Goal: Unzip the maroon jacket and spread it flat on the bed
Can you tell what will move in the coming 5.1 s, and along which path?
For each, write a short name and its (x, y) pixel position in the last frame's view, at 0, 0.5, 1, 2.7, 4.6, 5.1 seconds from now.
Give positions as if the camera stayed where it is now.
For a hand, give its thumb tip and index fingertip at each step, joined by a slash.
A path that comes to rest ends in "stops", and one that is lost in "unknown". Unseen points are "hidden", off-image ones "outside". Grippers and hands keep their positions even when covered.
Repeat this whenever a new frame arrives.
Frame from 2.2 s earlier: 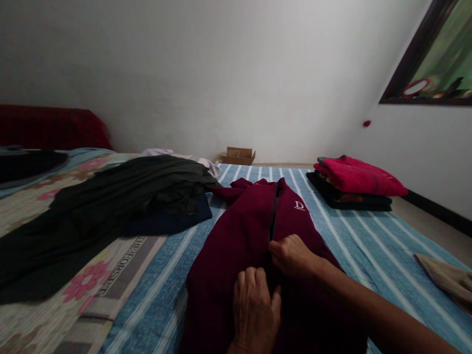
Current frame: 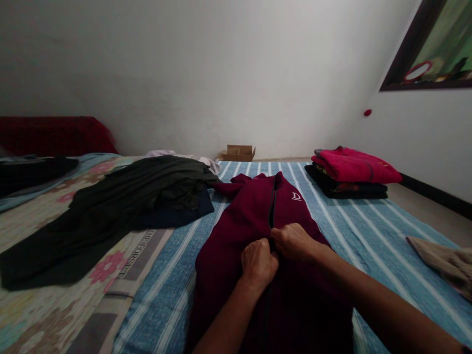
maroon zip-up jacket: (267, 254) (268, 258) (268, 258) (265, 240) (265, 226) (265, 228)
left hand: (272, 253)/(269, 252) (271, 251)/(268, 250) (275, 249)/(270, 249) (267, 257)/(272, 264) unknown
right hand: (278, 240)/(276, 240) (278, 242)/(277, 244) (279, 241)/(278, 242) (275, 190)/(274, 190) (286, 185)/(290, 191) (288, 187)/(292, 192)

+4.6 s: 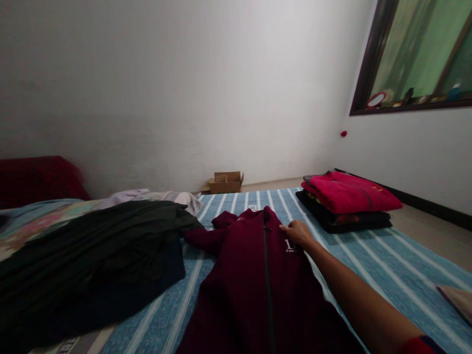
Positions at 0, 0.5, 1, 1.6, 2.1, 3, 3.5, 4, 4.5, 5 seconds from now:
maroon zip-up jacket: (262, 290) (261, 296) (268, 302) (267, 305) (274, 306) (274, 309) (280, 316) (270, 318) (277, 319) (277, 324)
right hand: (282, 226)/(288, 232) (284, 229)/(290, 235) (303, 220)/(302, 225) (310, 239)/(310, 244) (280, 262)/(285, 251) (294, 288)/(289, 296) (296, 286)/(299, 293) (283, 297)/(282, 308) outside outside

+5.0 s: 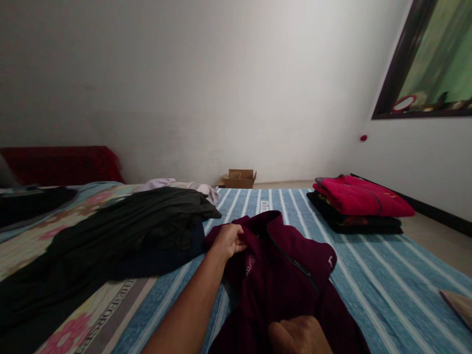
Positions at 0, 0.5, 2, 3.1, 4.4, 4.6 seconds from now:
maroon zip-up jacket: (282, 287) (277, 284) (285, 292) (285, 298) (272, 287) (269, 284)
left hand: (245, 233)/(243, 231) (236, 223)/(234, 227) (252, 247)/(257, 232) (244, 248)/(248, 233) (237, 243)/(233, 222) (231, 225)/(226, 216)
right hand: (276, 330)/(279, 351) (282, 311)/(291, 324) unknown

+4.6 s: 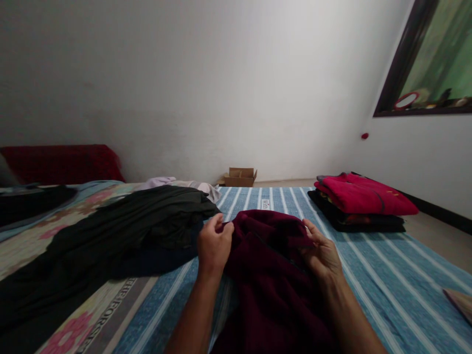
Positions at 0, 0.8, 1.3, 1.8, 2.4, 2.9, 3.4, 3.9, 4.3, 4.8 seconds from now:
left hand: (232, 224)/(227, 214) (268, 232)/(268, 239) (267, 222)/(266, 232) (267, 217)/(267, 224) (249, 236)/(258, 235) (255, 224)/(261, 223) (252, 230)/(254, 226) (254, 230)/(254, 228) (256, 217)/(255, 221) (257, 212)/(257, 217)
right hand: (305, 237)/(307, 221) (293, 227)/(291, 230) (292, 243)/(289, 248) (290, 243)/(284, 238) (286, 242)/(276, 232) (269, 222)/(271, 217) (272, 213)/(271, 214) (272, 212)/(269, 213) (272, 214)/(270, 215) (264, 207)/(269, 210)

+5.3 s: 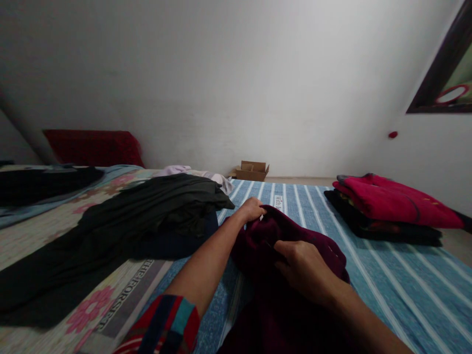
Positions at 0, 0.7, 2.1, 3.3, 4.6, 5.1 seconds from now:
maroon zip-up jacket: (284, 289) (290, 293) (295, 300) (298, 300) stops
left hand: (268, 212)/(263, 213) (267, 253)/(279, 238) (277, 232)/(258, 235) (255, 237)/(274, 228) (255, 233)/(268, 236) (258, 221)/(268, 227)
right hand: (282, 261)/(281, 263) (306, 253)/(295, 256) (299, 272)/(291, 248) (318, 249)/(312, 250) (317, 260)/(313, 267) (313, 249)/(304, 235)

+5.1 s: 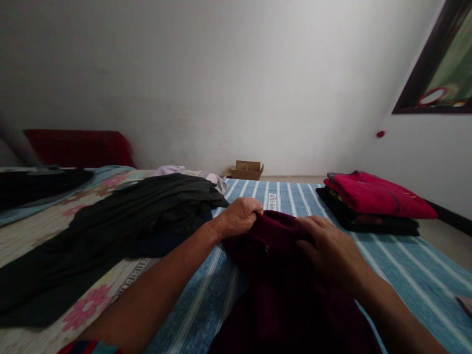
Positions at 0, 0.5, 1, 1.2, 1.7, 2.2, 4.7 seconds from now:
maroon zip-up jacket: (288, 287) (286, 290) (289, 289) (289, 287) (288, 287) (289, 288) (288, 225)
left hand: (251, 217)/(260, 222) (263, 214)/(272, 221) (263, 209)/(272, 215) (262, 204)/(271, 210) (265, 203)/(274, 209) (266, 205)/(275, 212) (243, 135)/(239, 133)
right hand: (301, 240)/(293, 228) (285, 249)/(289, 229) (293, 241)/(295, 236) (289, 237)/(299, 243) (290, 242)/(300, 250) (290, 243)/(301, 234) (333, 164)/(328, 166)

